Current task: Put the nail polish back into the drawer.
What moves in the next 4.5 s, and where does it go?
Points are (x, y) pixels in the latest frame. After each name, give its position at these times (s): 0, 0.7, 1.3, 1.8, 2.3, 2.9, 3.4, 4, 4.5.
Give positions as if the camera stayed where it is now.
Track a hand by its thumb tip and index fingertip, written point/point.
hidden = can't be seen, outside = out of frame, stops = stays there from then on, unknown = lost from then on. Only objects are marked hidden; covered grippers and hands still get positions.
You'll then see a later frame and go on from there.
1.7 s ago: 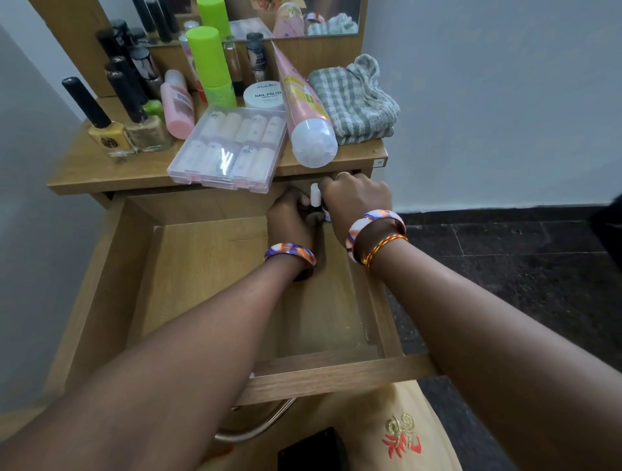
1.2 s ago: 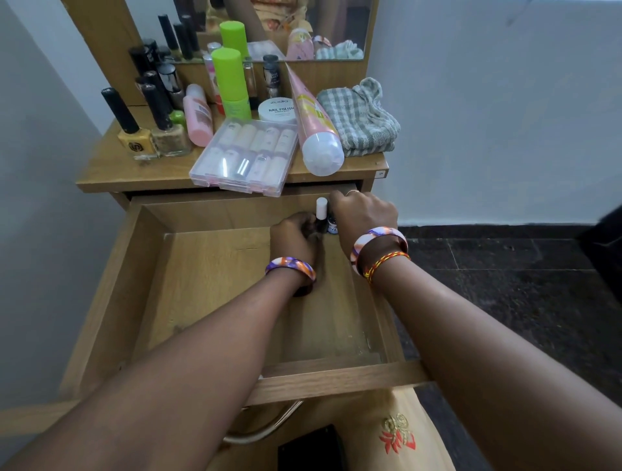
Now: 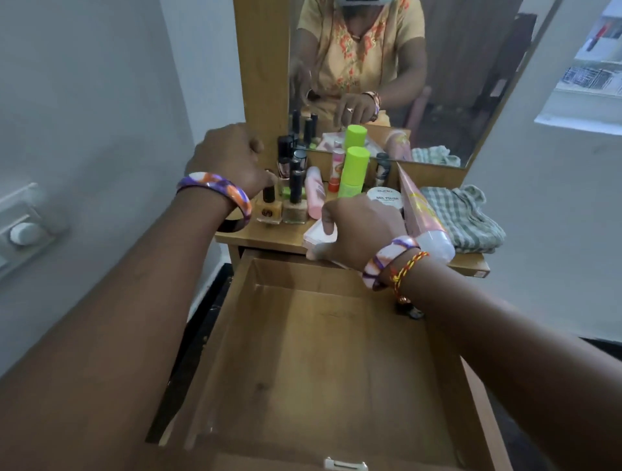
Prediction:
yellow nail polish with black cap: (268, 207) (269, 195) (391, 330) (401, 321) (399, 317) (396, 312) stops
beige nail polish with black cap: (294, 206) (295, 207) (425, 329) (422, 318) stops
green nail polish with black cap: (297, 193) (297, 193) (297, 193) (297, 193) (297, 193) (297, 193) (294, 195) (368, 158) (399, 165)
left hand: (279, 171)/(263, 147) (277, 157)/(279, 147) (405, 306)/(405, 292) (405, 302)/(411, 297) (404, 299)/(412, 289) (292, 167)/(304, 162) (280, 130)/(285, 130) (333, 136)/(340, 127) (328, 152)/(348, 137)
right hand: (307, 242)/(325, 206) (303, 186)/(296, 179) (436, 304)/(433, 295) (437, 304)/(431, 291) (442, 303)/(437, 293) (341, 185)/(344, 180) (295, 167)/(291, 158) (384, 118)/(379, 123) (415, 129)/(413, 127)

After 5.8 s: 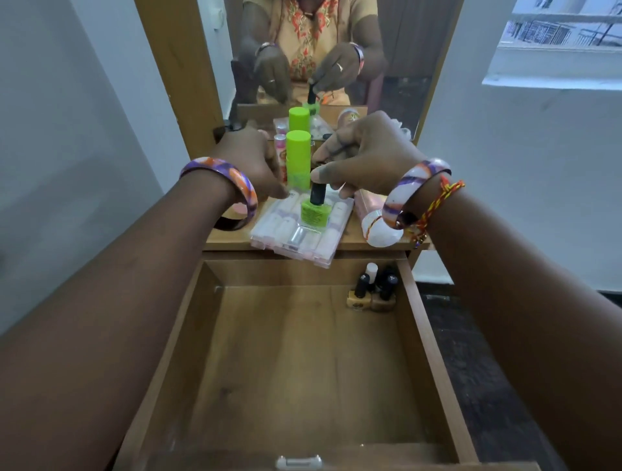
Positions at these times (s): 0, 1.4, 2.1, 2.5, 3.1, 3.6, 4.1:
green nail polish with black cap: (315, 211) (386, 313) (382, 309) stops
tall black cosmetic bottle: (224, 148) (224, 148) hidden hidden hidden (211, 128) (234, 123)
small silver nail polish bottle: (241, 152) (241, 152) (241, 152) (241, 152) (237, 152) (234, 139) (262, 115)
left hand: (285, 187)/(276, 182) (366, 343)/(379, 334) (246, 162)/(246, 148) (240, 137)/(226, 130) (225, 133)/(215, 135) (210, 119)/(200, 114) (222, 76)/(212, 80)
right hand: (314, 174)/(317, 165) (394, 291)/(387, 278) (295, 148)/(293, 147) (264, 125)/(261, 119) (239, 134)/(238, 127) (231, 130)/(227, 120) (264, 84)/(268, 82)

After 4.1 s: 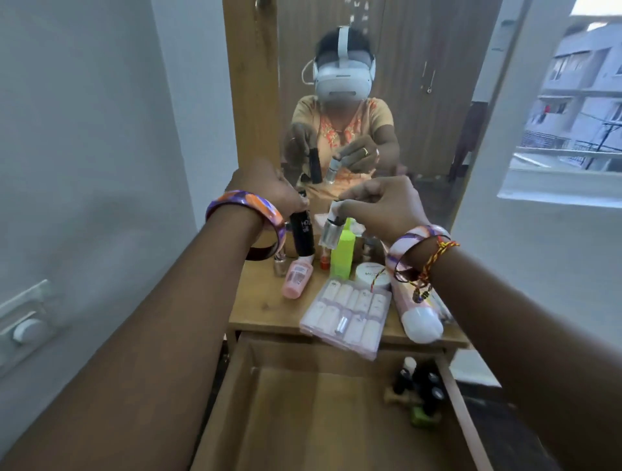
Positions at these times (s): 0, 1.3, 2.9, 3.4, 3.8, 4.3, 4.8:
tall black cosmetic bottle: (302, 231) (429, 460) (429, 454) stops
small silver nail polish bottle: (331, 231) (449, 465) (452, 454) stops
clear nail polish with dark cap: (281, 262) (281, 262) (279, 266) (267, 259) (299, 282) (407, 448) (410, 418)
small pink bottle with pale cap: (298, 276) (298, 276) (298, 276) (284, 289) (283, 274) stops
left hand: (301, 200)/(290, 199) (438, 458)/(430, 433) (278, 250)/(277, 244) (268, 250)/(264, 237) (302, 270)/(305, 254) (417, 442)/(415, 418) (408, 414)/(412, 396)
right hand: (333, 207)/(338, 207) (440, 440)/(436, 423) (292, 259)/(293, 259) (290, 265)/(276, 258) (329, 274)/(304, 263) (446, 382)/(432, 401) (468, 405)/(448, 397)

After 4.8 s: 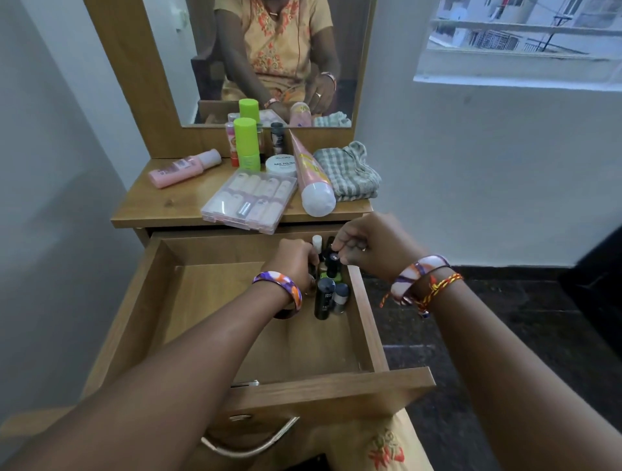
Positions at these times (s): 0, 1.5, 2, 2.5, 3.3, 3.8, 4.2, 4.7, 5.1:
dark nail polish with copper cap: hidden hidden hidden (265, 104) (322, 319) (324, 320) (329, 318) stops
glass bottle with dark grey cap: (278, 138) hidden hidden (277, 113) (343, 320) stops
slim pink tube with red cap: (232, 145) (232, 145) (232, 145) (232, 145) (232, 145) (232, 145) (232, 145) (231, 140) (229, 129)
left hand: (309, 274)/(314, 261) (269, 120)/(263, 120) unknown
right hand: (347, 253)/(332, 250) (283, 123)/(282, 119) unknown

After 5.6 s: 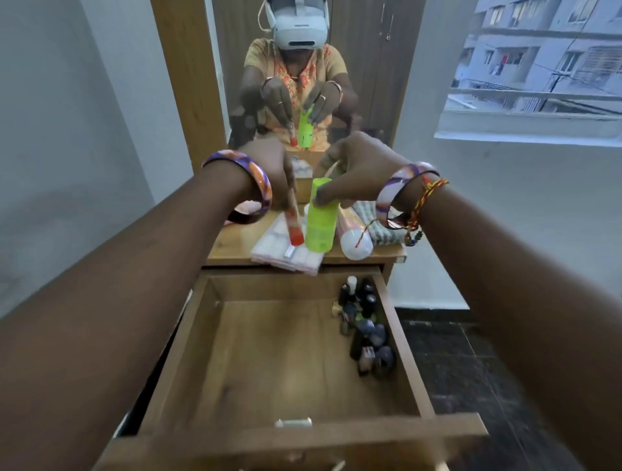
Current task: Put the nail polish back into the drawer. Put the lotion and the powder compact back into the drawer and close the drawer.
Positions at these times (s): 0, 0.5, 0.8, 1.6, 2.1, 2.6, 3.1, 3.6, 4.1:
slim pink tube with red cap: (294, 216) (360, 387) (367, 381) (367, 392) (367, 400) stops
lime green bottle: (322, 216) (394, 386) (400, 387) (400, 404) (387, 395) stops
clear plastic case of false nails: (287, 247) (287, 247) (287, 247) (287, 247) (295, 242) (274, 274) (251, 349) (240, 327) (252, 326)
left hand: (283, 213)/(282, 201) (365, 370)/(358, 356) (375, 399)/(357, 371) (375, 397)/(362, 386) (264, 244)/(266, 255) (253, 307)/(248, 311) (231, 322)/(216, 330) (227, 368)/(232, 349) (246, 332)/(245, 324)
right hand: (311, 197)/(316, 178) (386, 370)/(380, 343) (390, 374)/(380, 344) (390, 390)/(371, 363) (310, 257)/(316, 263) (300, 288)/(298, 292) (279, 362)/(278, 366) (270, 367)/(274, 348) (258, 345)/(263, 349)

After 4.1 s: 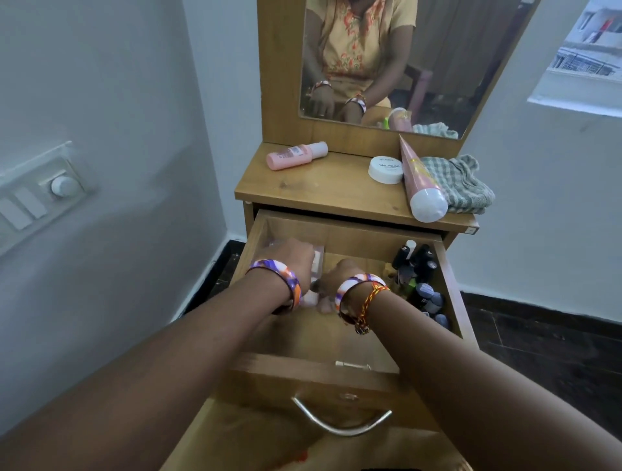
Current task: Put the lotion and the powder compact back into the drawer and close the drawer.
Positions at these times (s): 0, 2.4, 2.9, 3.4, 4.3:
clear plastic case of false nails: (306, 269) (303, 281) stops
round white compact jar: (386, 169) (348, 278) (360, 262) (365, 269) (365, 269)
pink Vaseline lotion tube: (421, 185) (421, 185) (421, 185) (421, 185) (338, 265)
left hand: (302, 274)/(299, 266) (342, 270)/(343, 264) (348, 261)/(356, 259) (354, 219)/(368, 224) (372, 267)/(377, 222)

